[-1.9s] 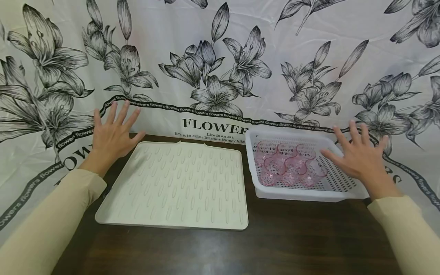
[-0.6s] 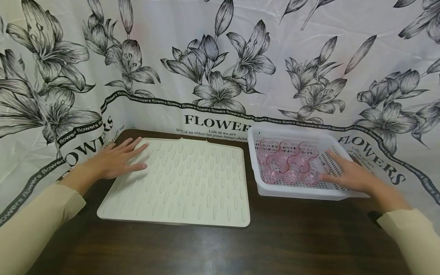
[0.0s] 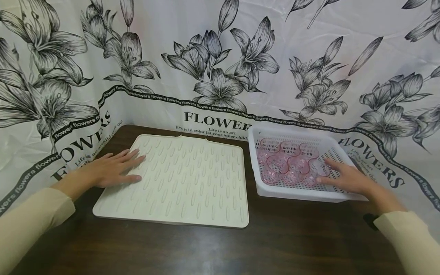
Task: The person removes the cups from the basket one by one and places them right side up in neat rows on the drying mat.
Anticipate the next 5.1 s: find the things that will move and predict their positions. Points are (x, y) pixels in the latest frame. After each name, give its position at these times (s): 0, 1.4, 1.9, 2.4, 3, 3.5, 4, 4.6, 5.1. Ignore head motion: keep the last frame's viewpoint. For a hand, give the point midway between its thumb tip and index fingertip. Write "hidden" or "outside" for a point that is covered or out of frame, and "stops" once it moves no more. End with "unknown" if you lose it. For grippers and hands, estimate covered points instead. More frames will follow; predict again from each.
pink glass cup: (316, 171) (315, 171) (318, 166) (323, 159) (310, 148) (291, 148) (261, 159) (236, 177) (227, 191)
right hand: (318, 169) (315, 168) (319, 163) (324, 154) (311, 144) (290, 144) (261, 158) (233, 175) (222, 187)

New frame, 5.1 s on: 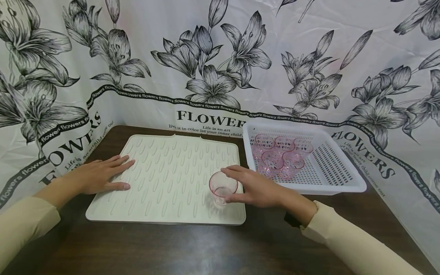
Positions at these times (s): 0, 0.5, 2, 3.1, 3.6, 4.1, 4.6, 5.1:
right hand: (218, 185) (213, 187) (294, 127) (303, 136) (301, 141) (301, 145) (300, 147) (303, 144)

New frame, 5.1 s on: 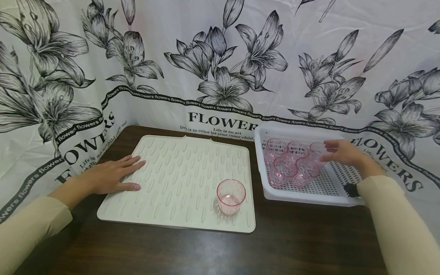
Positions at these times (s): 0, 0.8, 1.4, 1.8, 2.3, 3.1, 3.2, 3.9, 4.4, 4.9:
pink glass cup: (317, 154) (320, 141) (311, 134) (291, 130) (267, 133) (240, 147) (238, 150) (231, 159) stops
right hand: (319, 150) (321, 135) (311, 127) (294, 125) (268, 129) (238, 142) (236, 146) (228, 154) stops

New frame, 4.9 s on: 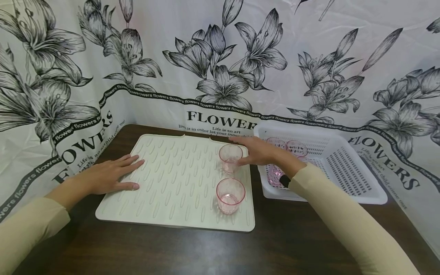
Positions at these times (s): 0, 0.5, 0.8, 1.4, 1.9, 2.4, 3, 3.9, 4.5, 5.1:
pink glass cup: (304, 171) (304, 171) (304, 171) (304, 171) (304, 171) (304, 170) (304, 169) (309, 160) (306, 150) (280, 144)
right hand: (229, 151) (257, 134) (276, 138) (299, 154) (305, 164) (303, 165) (301, 166) (307, 156) (303, 144) (277, 138)

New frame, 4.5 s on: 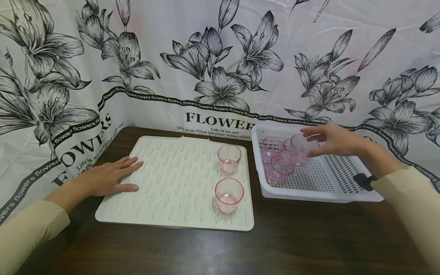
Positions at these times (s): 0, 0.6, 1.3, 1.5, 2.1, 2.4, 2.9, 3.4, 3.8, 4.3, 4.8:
pink glass cup: (302, 150) (277, 144) (239, 146) (229, 149) (204, 163) (196, 173) (184, 183) (187, 187) stops
right hand: (300, 143) (274, 138) (236, 141) (224, 144) (199, 159) (188, 169) (177, 179) (179, 184) (178, 185) (192, 162) (240, 132)

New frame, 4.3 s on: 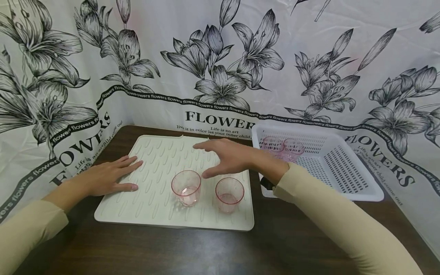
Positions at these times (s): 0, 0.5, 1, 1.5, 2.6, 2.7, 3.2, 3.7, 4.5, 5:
pink glass cup: (292, 149) (292, 149) (292, 149) (292, 149) (292, 150) (293, 149) (296, 145) (294, 136) (268, 127) (244, 126)
right hand: (193, 161) (241, 131) (273, 131) (287, 142) (290, 147) (291, 146) (294, 141) (292, 131) (266, 121) (241, 120)

